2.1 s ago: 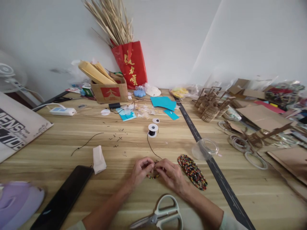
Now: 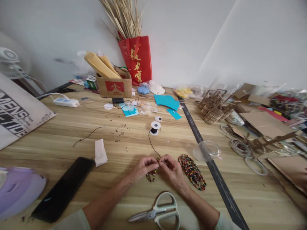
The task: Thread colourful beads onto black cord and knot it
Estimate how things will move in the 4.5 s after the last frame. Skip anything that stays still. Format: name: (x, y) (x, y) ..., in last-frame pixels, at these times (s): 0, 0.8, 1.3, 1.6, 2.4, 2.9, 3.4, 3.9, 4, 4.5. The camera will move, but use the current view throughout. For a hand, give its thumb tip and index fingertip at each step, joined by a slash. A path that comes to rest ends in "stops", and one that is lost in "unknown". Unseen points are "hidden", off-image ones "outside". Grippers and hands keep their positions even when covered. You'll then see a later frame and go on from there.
left hand: (160, 165)/(158, 168) (159, 163)/(158, 165) (160, 166)/(158, 168) (160, 166)/(158, 169) (159, 166)/(156, 168) (160, 166)/(157, 169) (160, 167)/(157, 168) (160, 164)/(161, 167) (159, 163)/(160, 162) (157, 162)/(160, 159)
right hand: (159, 163)/(159, 164) (160, 162)/(161, 164) (159, 164)/(160, 165) (159, 164)/(159, 166) (159, 164)/(159, 164) (158, 164)/(159, 167) (159, 172)/(154, 169) (163, 169)/(157, 166) (163, 166)/(158, 165) (164, 164)/(161, 164)

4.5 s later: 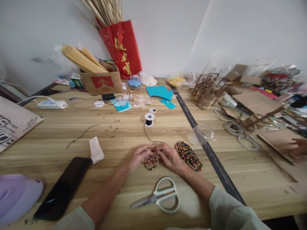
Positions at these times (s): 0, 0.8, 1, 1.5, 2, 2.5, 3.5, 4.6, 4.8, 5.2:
left hand: (152, 152)/(155, 149) (153, 154)/(156, 153) (156, 157)/(156, 155) (158, 160)/(155, 160) (157, 161)/(154, 162) (159, 162)/(156, 163) (156, 158)/(154, 161) (156, 155)/(154, 160) (156, 156)/(155, 158) (153, 161)/(156, 155)
right hand: (159, 153)/(156, 154) (160, 152)/(158, 153) (159, 154)/(158, 156) (157, 157)/(157, 158) (158, 158)/(158, 161) (157, 160)/(156, 164) (157, 162)/(154, 158) (158, 159)/(157, 160) stops

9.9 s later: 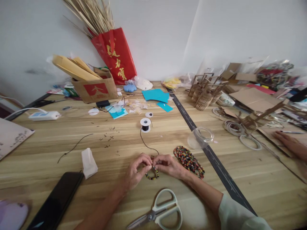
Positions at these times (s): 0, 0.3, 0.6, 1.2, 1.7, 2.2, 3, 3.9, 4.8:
colourful bead strand on black cord: (153, 171) (153, 171) (153, 170) (153, 174) (151, 176) (151, 177) (150, 175) stops
left hand: (152, 166)/(151, 168) (151, 165)/(149, 167) (151, 165)/(148, 167) (153, 168)/(149, 169) (154, 170)/(149, 169) (156, 171)/(151, 170) (155, 170)/(151, 170) (153, 167)/(149, 168) (152, 166)/(150, 168)

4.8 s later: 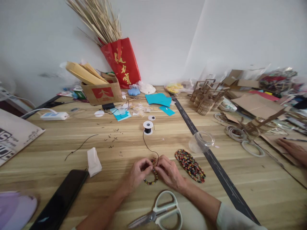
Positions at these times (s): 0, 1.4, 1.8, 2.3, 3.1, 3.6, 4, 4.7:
right hand: (156, 167)/(156, 171) (155, 171)/(153, 173) (157, 168)/(151, 167) (155, 169)/(151, 167) (155, 169)/(154, 169) (155, 170)/(151, 168) (155, 167)/(151, 167) (156, 166)/(157, 171)

